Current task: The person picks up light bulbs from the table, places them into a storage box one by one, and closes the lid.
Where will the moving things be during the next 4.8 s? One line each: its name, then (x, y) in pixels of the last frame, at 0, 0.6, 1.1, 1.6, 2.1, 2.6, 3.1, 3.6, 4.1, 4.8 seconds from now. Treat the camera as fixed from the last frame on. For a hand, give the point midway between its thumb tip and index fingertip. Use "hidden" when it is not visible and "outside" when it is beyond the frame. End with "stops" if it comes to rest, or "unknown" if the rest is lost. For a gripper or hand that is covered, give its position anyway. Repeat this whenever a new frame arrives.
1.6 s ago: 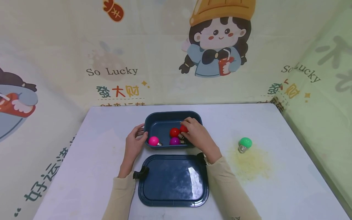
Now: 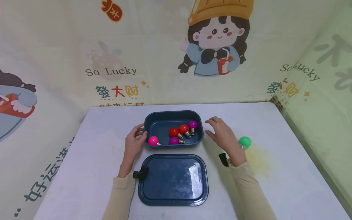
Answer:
green light bulb: (245, 143) (245, 143) (245, 143) (245, 143) (245, 143) (243, 142) (244, 142) (242, 137) (237, 134) (226, 131)
right hand: (206, 128) (218, 130) (228, 131) (236, 133) (241, 136) (241, 139) (242, 140) (239, 137) (234, 133) (224, 130)

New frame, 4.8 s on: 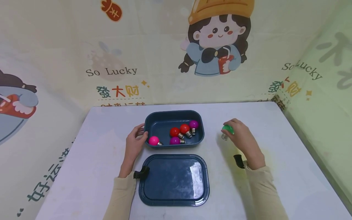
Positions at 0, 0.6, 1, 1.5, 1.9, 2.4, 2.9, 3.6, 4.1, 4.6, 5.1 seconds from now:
green light bulb: (227, 131) (220, 130) (214, 129) (209, 128) (204, 128) (197, 128) (190, 128) (182, 128) (177, 129) (170, 130) (166, 132)
right hand: (225, 130) (217, 128) (211, 127) (205, 126) (200, 126) (193, 127) (186, 126) (177, 128) (172, 129) (165, 131) (161, 133)

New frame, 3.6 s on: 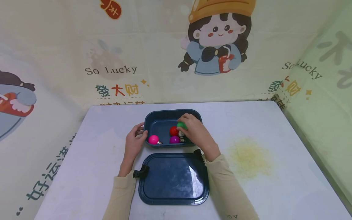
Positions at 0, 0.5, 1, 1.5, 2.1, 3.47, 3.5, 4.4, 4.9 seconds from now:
green light bulb: (181, 128) (177, 128) (170, 130) (165, 131) (163, 133) stops
right hand: (177, 127) (172, 128) (165, 130) (161, 133) (159, 134) stops

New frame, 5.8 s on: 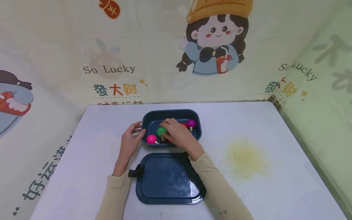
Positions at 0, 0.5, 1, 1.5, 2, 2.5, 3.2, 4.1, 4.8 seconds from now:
left hand: (142, 126) (140, 128) (138, 129) (138, 135) (136, 138) (137, 142) (139, 148) (142, 156) (141, 160)
right hand: (160, 132) (167, 131) (172, 132) (178, 136) (185, 137) (193, 139) (201, 146) (199, 158) (198, 159)

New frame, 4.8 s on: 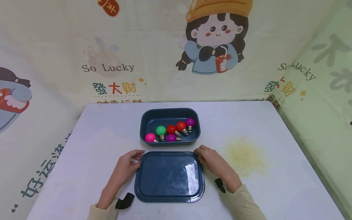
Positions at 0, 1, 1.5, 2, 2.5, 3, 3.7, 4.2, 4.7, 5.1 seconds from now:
dark blue box lid: (169, 177) (171, 176) (172, 173) (173, 170) (174, 170) (176, 165) (178, 161) (178, 156) (177, 151) (176, 148)
left hand: (140, 159) (140, 161) (139, 159) (139, 158) (140, 157) (141, 157) (139, 159) (139, 155) (138, 151) (138, 150)
right hand: (197, 158) (198, 156) (198, 155) (202, 157) (204, 158) (206, 156) (208, 154) (208, 152) stops

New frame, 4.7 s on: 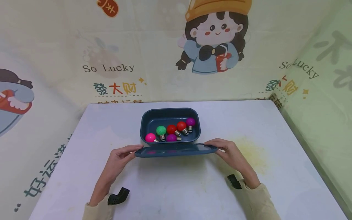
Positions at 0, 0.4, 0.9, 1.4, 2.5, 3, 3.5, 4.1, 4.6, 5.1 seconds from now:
dark blue box lid: (176, 150) (176, 148) (175, 143) (174, 139) (170, 132) (168, 129) (167, 127) (167, 124) stops
left hand: (138, 151) (138, 150) (137, 148) (136, 146) (134, 139) (133, 135) (132, 132) (132, 129) (133, 126) (136, 126)
right hand: (208, 149) (208, 149) (208, 147) (206, 145) (202, 139) (200, 136) (199, 134) (198, 131) (198, 128) (198, 126)

